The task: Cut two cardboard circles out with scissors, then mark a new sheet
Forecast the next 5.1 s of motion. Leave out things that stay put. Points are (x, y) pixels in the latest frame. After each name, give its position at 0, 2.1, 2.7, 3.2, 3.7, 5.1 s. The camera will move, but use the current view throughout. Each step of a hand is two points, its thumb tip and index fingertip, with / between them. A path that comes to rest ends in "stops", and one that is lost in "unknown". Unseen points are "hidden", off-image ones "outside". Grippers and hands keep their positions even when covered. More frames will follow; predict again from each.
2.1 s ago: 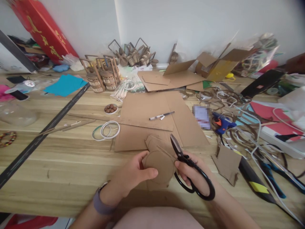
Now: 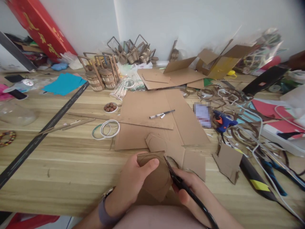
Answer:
left hand: (159, 159)/(156, 157) (160, 158)/(154, 146) (163, 161)/(159, 154) stops
right hand: (181, 194)/(174, 192) (180, 187)/(172, 186) (185, 189)/(174, 187) (183, 188)/(175, 192) (183, 188)/(171, 193) (179, 188)/(174, 198)

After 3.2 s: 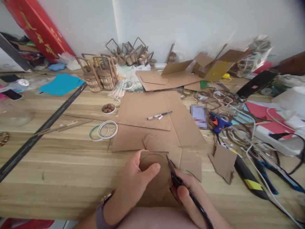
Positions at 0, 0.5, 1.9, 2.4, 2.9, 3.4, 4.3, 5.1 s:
round cardboard cutout: (156, 175) (156, 176) (156, 178) (156, 180) (157, 181) stops
left hand: (159, 163)/(156, 157) (158, 164)/(156, 157) (158, 162)/(156, 157) (159, 164)/(155, 159) (160, 166)/(157, 163) (159, 166)/(157, 162) (161, 168)/(158, 163) (162, 169)/(160, 164)
right hand: (179, 188)/(171, 193) (178, 187)/(168, 194) (175, 188)/(171, 199) (179, 193)/(177, 196) (176, 191)/(178, 196) (183, 195)/(173, 194) (183, 188)/(179, 196) (180, 193)/(180, 198)

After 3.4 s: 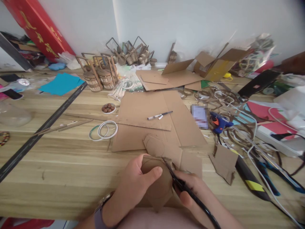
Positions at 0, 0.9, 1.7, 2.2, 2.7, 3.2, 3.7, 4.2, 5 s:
black-handled scissors: (183, 186) (183, 187) (184, 187) (186, 188) (186, 186) (186, 183) (182, 180) stops
round cardboard cutout: (157, 181) (157, 182) (158, 183) (159, 184) (158, 184) (159, 182) (153, 166) (154, 170) (153, 171)
left hand: (159, 167)/(157, 162) (161, 169)/(158, 163) (162, 170)/(160, 164) (164, 172)/(161, 165) (163, 172)/(160, 165) (163, 170)/(160, 164) (162, 158)/(158, 156) (163, 163)/(159, 161) (161, 163)/(157, 161)
right hand: (183, 197)/(173, 195) (183, 190)/(179, 198) (180, 194)/(180, 199) (184, 197)/(178, 197) (182, 195)/(183, 196) (180, 189)/(179, 194) (174, 182)/(171, 185) (184, 187)/(163, 166) (179, 187)/(159, 164)

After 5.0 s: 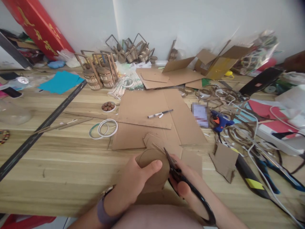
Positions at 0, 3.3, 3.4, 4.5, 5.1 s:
black-handled scissors: (183, 179) (180, 184) (180, 184) (180, 185) (181, 186)
left hand: (161, 161)/(158, 159) (161, 165)/(160, 159) (161, 165)/(160, 158) (162, 167)/(160, 160) (162, 169)/(161, 160)
right hand: (179, 185)/(159, 162) (178, 184)/(169, 193) (178, 184)/(169, 193) (175, 185)/(161, 188) (176, 188)/(155, 179)

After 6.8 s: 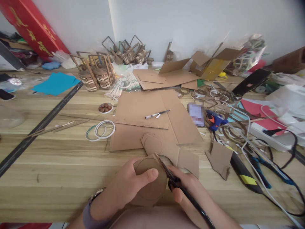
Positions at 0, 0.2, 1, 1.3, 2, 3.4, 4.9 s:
black-handled scissors: (179, 186) (179, 186) (179, 187) (180, 188) (181, 190) (182, 190) (185, 190)
round cardboard cutout: (150, 180) (150, 180) (150, 182) (151, 183) (151, 184) (152, 187) (154, 189)
left hand: (159, 169)/(157, 165) (160, 169)/(159, 165) (160, 172)/(158, 166) (161, 172)/(160, 165) (161, 174)/(160, 167) (163, 178)/(161, 173) (167, 181)/(166, 179)
right hand: (174, 194)/(155, 172) (174, 193)/(154, 172) (174, 196)/(153, 183) (175, 197)/(154, 183) (177, 199)/(153, 185) (181, 202)/(155, 176) (184, 201)/(158, 171)

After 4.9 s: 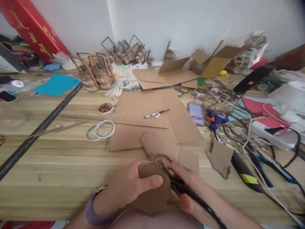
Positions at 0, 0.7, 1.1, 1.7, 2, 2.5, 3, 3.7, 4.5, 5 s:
black-handled scissors: (184, 188) (184, 187) (184, 187) (186, 186) (186, 186) (185, 187) (183, 174) (182, 158) (177, 164) (179, 169)
round cardboard cutout: (153, 188) (153, 188) (153, 188) (153, 188) (153, 188) (153, 188) (139, 167) (132, 162) (126, 156) (126, 156)
left hand: (165, 179)/(165, 178) (166, 179)/(166, 178) (166, 181)/(165, 179) (165, 180)/(164, 179) (164, 180)/(163, 178) (165, 181)/(165, 180) (148, 155)/(149, 154) (150, 164)/(150, 151) (160, 177)/(159, 177) (160, 177)/(160, 174)
right hand: (181, 199)/(157, 170) (180, 201)/(157, 176) (175, 199)/(158, 174) (185, 197)/(158, 167) (182, 195)/(158, 170) (168, 197)/(160, 181) unknown

